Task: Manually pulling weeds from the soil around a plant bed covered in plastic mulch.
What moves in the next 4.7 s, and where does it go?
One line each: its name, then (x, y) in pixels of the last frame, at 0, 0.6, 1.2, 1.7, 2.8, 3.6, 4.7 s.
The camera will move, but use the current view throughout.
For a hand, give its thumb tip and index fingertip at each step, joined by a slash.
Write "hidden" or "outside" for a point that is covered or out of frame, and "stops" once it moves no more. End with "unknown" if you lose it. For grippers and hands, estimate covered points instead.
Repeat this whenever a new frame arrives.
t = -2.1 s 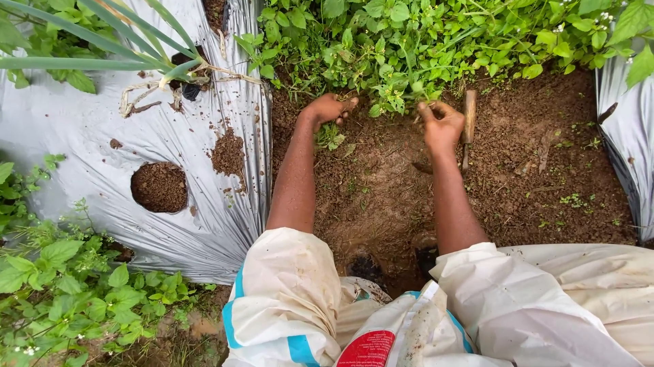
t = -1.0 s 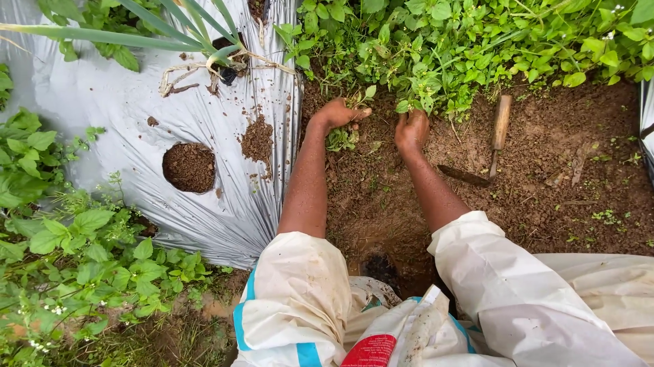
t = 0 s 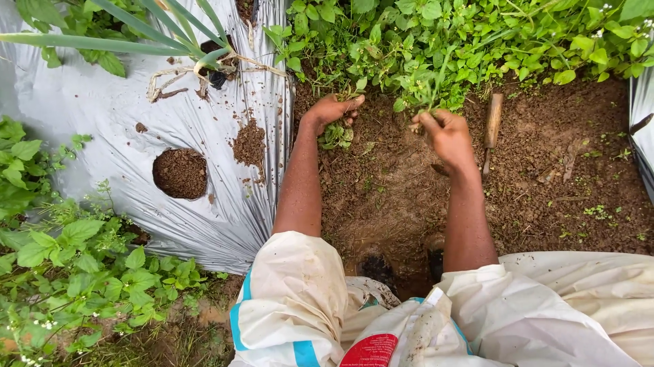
left hand: (360, 98)/(336, 101) (367, 84)/(358, 96) (359, 105)/(332, 99) (355, 112)/(334, 105) (348, 118)/(336, 107) stops
right hand: (426, 112)/(416, 118) (375, 117)/(372, 108) (386, 106)/(396, 118) (429, 122)/(446, 116) (446, 109)/(451, 104) (437, 106)/(450, 110) (446, 120)/(441, 121)

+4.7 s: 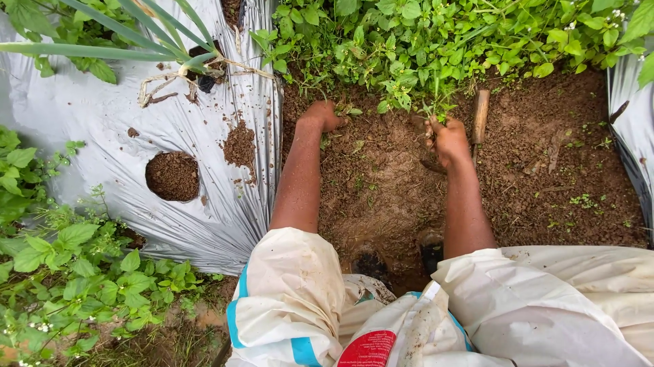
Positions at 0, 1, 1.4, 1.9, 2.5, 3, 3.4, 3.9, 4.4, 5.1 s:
small leafy weed clump: (439, 108) (442, 101) (433, 96) (430, 111) (448, 95) (444, 95) (418, 95) (421, 100) (442, 87) (428, 102)
left hand: (343, 122)/(332, 113) (345, 123)/(332, 117) (346, 123)/(337, 131) (348, 122)/(335, 113) (347, 121)/(334, 114) (345, 122)/(331, 113) (344, 122)/(331, 115) (346, 123)/(333, 115) (345, 122)/(333, 122) (346, 123)/(333, 114)
right hand: (438, 120)/(433, 121) (438, 107)/(436, 112) (420, 105)/(436, 97) (420, 116)/(424, 117) (452, 101)/(451, 95) (425, 100)/(431, 106) (422, 106)/(419, 100) (421, 104)/(422, 95) (427, 97)/(437, 92) (413, 122)/(423, 110)

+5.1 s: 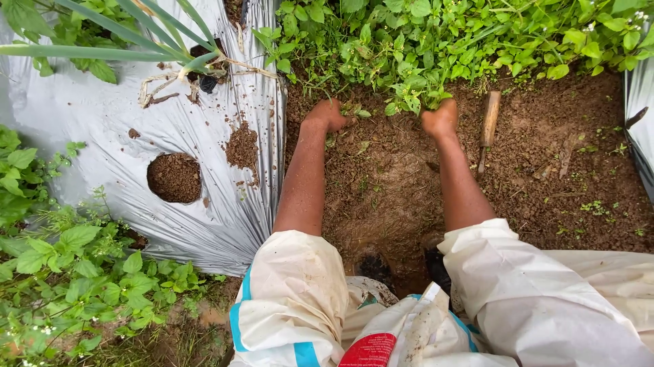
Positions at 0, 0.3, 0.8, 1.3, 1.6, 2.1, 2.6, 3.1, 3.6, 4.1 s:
bunch of pulled weeds: (341, 124) (338, 125) (334, 100) (380, 54) (380, 13) outside outside outside outside outside
small leafy weed clump: (434, 98) (371, 143) (379, 116) (444, 85) outside hidden hidden hidden hidden hidden
left hand: (350, 119)/(337, 110) (349, 109)/(337, 101) (344, 56)/(338, 57) (383, 20)/(369, 35) outside/(399, 17) outside outside outside outside outside
right hand: (419, 118)/(430, 106) (360, 157)/(371, 149) (352, 131)/(374, 111) (412, 80)/(434, 78) (440, 1)/outside outside (578, 69)/(576, 69) (625, 107)/(619, 105) outside outside

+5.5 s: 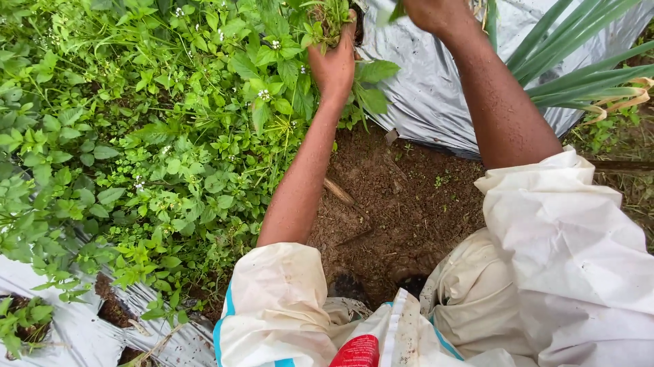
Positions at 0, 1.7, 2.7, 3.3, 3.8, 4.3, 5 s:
bunch of pulled weeds: (327, 20) (330, 24) (346, 36) (340, 29) (292, 23) (316, 43) (333, 191)
left hand: (348, 25)/(317, 42) (350, 45)/(331, 31) (352, 63)/(346, 27) (358, 47)/(342, 23) (296, 30)/(287, 11) (319, 7)/(338, 16) (324, 201)/(320, 197)

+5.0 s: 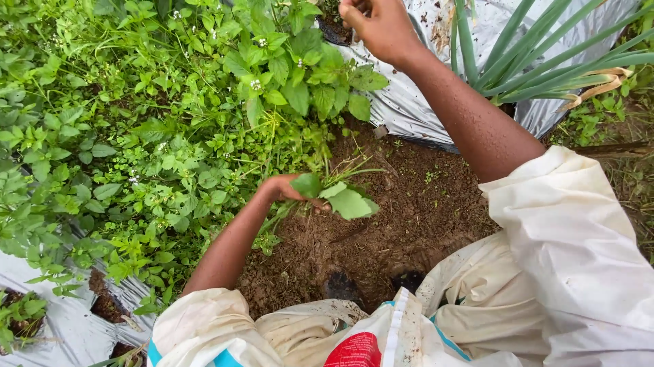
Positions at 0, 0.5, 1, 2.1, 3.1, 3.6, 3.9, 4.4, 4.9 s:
wooden-handled sickle: (344, 199) (344, 199) (327, 188) (365, 246) stops
bunch of pulled weeds: (329, 194) (313, 173) (279, 159) (275, 179) (288, 179) (290, 182) (291, 182) (285, 182) (284, 182)
left hand: (320, 204)/(317, 200) (326, 176)/(309, 176) (281, 157)/(280, 159) (280, 189)/(287, 195) (290, 184)/(298, 189) (292, 187)/(301, 190) (293, 185)/(301, 189) (295, 188)/(285, 193) (290, 182)/(286, 192)
right hand: (343, 7)/(344, 12) (340, 138)/(331, 148) (325, 200)/(325, 185) (316, 159)/(325, 152) (316, 167)/(315, 165) (320, 158)/(325, 150) (318, 169)/(325, 163) (319, 161)/(328, 142) (322, 162)/(319, 156)

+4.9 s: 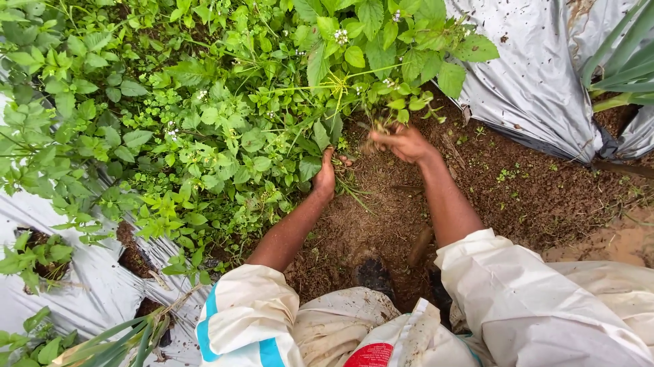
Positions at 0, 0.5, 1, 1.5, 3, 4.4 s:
bunch of pulled weeds: (325, 152) (322, 149) (316, 150) (306, 149) (305, 146) (309, 144)
left hand: (333, 153)/(323, 161) (328, 158)/(325, 164) (325, 147)/(323, 169) (322, 148)/(314, 164) (316, 145)/(306, 152) (317, 151)/(305, 161)
right hand: (379, 139)/(375, 130) (353, 122)/(365, 119) (367, 116)/(379, 116) (350, 146)/(343, 140) (360, 123)/(356, 109) (377, 131)/(381, 119)

